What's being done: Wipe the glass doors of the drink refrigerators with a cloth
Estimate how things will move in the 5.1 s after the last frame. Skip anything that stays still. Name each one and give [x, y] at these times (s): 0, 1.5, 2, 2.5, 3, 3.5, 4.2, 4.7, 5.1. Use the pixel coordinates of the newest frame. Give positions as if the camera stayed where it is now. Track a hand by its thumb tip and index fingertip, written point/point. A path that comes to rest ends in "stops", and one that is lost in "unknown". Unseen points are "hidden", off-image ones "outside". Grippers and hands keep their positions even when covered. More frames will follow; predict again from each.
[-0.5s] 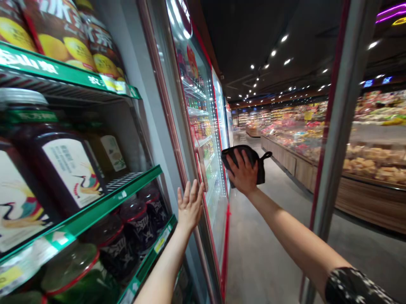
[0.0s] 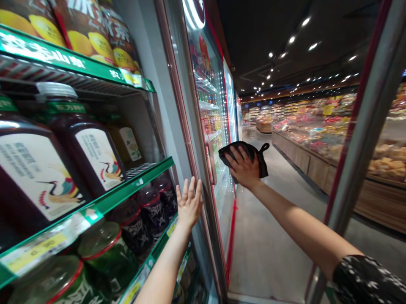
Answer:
black cleaning cloth: [243, 160] [230, 170] [238, 220] [246, 207] [268, 173] [293, 177] [316, 195] [316, 198] [345, 222]
left hand: [202, 200]/[201, 181] [192, 205]/[192, 184] [201, 201]/[204, 184] [215, 199]/[223, 185] [224, 199]/[231, 186] [250, 210]/[259, 195] [274, 216]/[283, 199] [273, 215]/[279, 199] [274, 211]/[280, 197]
right hand: [231, 170]/[224, 158] [222, 184]/[213, 176] [236, 225]/[224, 227] [244, 213]/[232, 212] [254, 181]/[249, 172] [280, 189]/[273, 181] [304, 202]/[301, 191] [307, 202]/[306, 191] [339, 227]/[342, 214]

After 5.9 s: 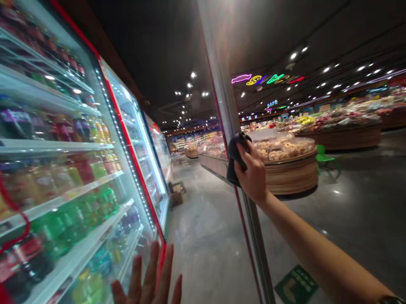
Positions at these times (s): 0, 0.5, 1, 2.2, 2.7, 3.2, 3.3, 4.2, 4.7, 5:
black cleaning cloth: [239, 157] [269, 247] [211, 198] [136, 263] [132, 271] [81, 280] outside outside outside [204, 266]
right hand: [238, 164]/[237, 143] [256, 251]/[256, 250] [192, 209]/[196, 181] [110, 297]/[83, 277] outside/[75, 280] outside outside outside outside [181, 300]/[158, 289]

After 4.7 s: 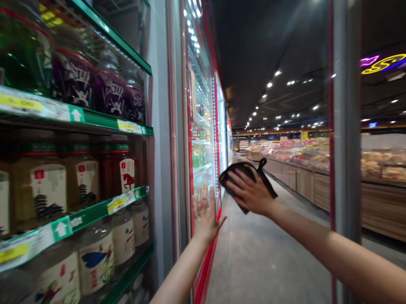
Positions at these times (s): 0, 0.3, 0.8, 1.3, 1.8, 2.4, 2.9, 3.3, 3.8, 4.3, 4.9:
black cleaning cloth: [246, 183] [276, 149] [291, 168] [292, 187] [307, 184] [275, 215] [257, 209] [267, 193] [234, 164] [199, 145] [203, 224]
left hand: [222, 213]/[212, 188] [234, 208]/[227, 181] [255, 201]/[253, 172] [260, 198]/[257, 169] [260, 196]/[260, 168] [243, 214]/[248, 190] [224, 218]/[227, 196] [213, 225]/[214, 201] [200, 230]/[202, 204] [191, 228]/[188, 202] [184, 245]/[174, 218]
right hand: [234, 196]/[226, 183] [258, 163]/[252, 147] [278, 177]/[271, 164] [280, 187]/[275, 174] [291, 188]/[299, 172] [266, 217]/[262, 204] [247, 214]/[244, 200] [252, 195]/[258, 181] [219, 174]/[216, 161] [188, 153]/[181, 147] [197, 238]/[182, 239]

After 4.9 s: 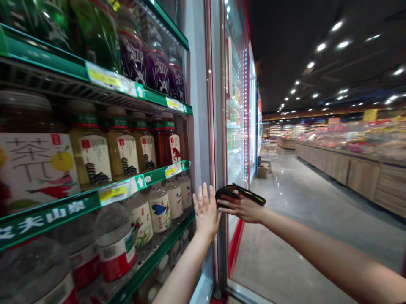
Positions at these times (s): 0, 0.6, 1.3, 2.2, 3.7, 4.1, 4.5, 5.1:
black cleaning cloth: [237, 197] [250, 225] [281, 208] [320, 233] [291, 235] [310, 230] [308, 230] [254, 233]
left hand: [220, 212]/[212, 187] [226, 222]/[221, 195] [244, 227]/[244, 199] [275, 216]/[283, 188] [277, 209]/[280, 184] [274, 206]/[279, 183] [273, 206]/[276, 181] [243, 210]/[254, 189]
right hand: [232, 208]/[219, 206] [246, 233]/[234, 228] [275, 217]/[262, 208] [311, 236]/[298, 226] [286, 241]/[282, 228] [298, 234]/[304, 221] [295, 229]/[304, 218] [249, 238]/[244, 228]

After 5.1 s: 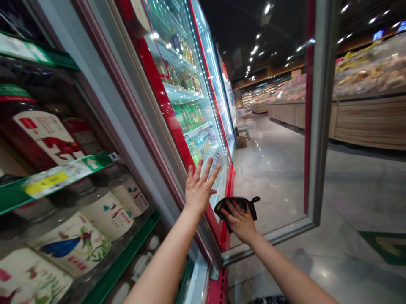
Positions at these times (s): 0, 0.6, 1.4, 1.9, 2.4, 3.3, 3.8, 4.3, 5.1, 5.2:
black cleaning cloth: [235, 210] [239, 223] [312, 204] [304, 200] [281, 201] [298, 195] [260, 194] [231, 200] [282, 221] [273, 217]
left hand: [214, 193]/[219, 166] [214, 191]/[221, 166] [250, 207]/[260, 184] [256, 202]/[257, 181] [244, 218]/[243, 201] [240, 234]/[242, 217] [248, 235]/[247, 219] [221, 257]/[214, 243] [233, 250]/[235, 232] [231, 250]/[235, 231]
right hand: [231, 217]/[223, 209] [233, 229]/[222, 225] [303, 196]/[321, 188] [299, 196]/[312, 188] [272, 207]/[271, 195] [285, 201]/[282, 190] [250, 201]/[240, 194] [223, 216]/[212, 208] [273, 227]/[263, 223] [262, 223]/[254, 214]

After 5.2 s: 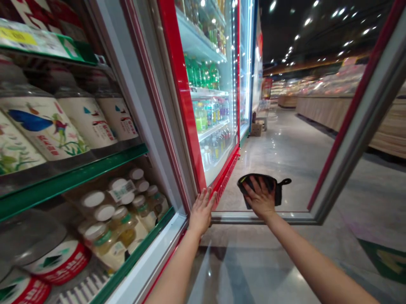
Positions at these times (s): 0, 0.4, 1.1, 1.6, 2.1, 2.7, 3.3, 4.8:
black cleaning cloth: [259, 189] [260, 206] [285, 198] [249, 162] [195, 117] [220, 213] [297, 221] outside
left hand: [208, 208]/[216, 192] [214, 208]/[220, 192] [227, 206]/[236, 190] [226, 213]/[235, 194] [196, 205]/[199, 191] [188, 223]/[192, 206] [235, 216]/[251, 210] unknown
right hand: [246, 193]/[241, 182] [257, 212]/[245, 208] [291, 193]/[314, 194] [238, 167]/[231, 154] [184, 132]/[168, 121] [222, 222]/[206, 227] [301, 232]/[279, 233] outside

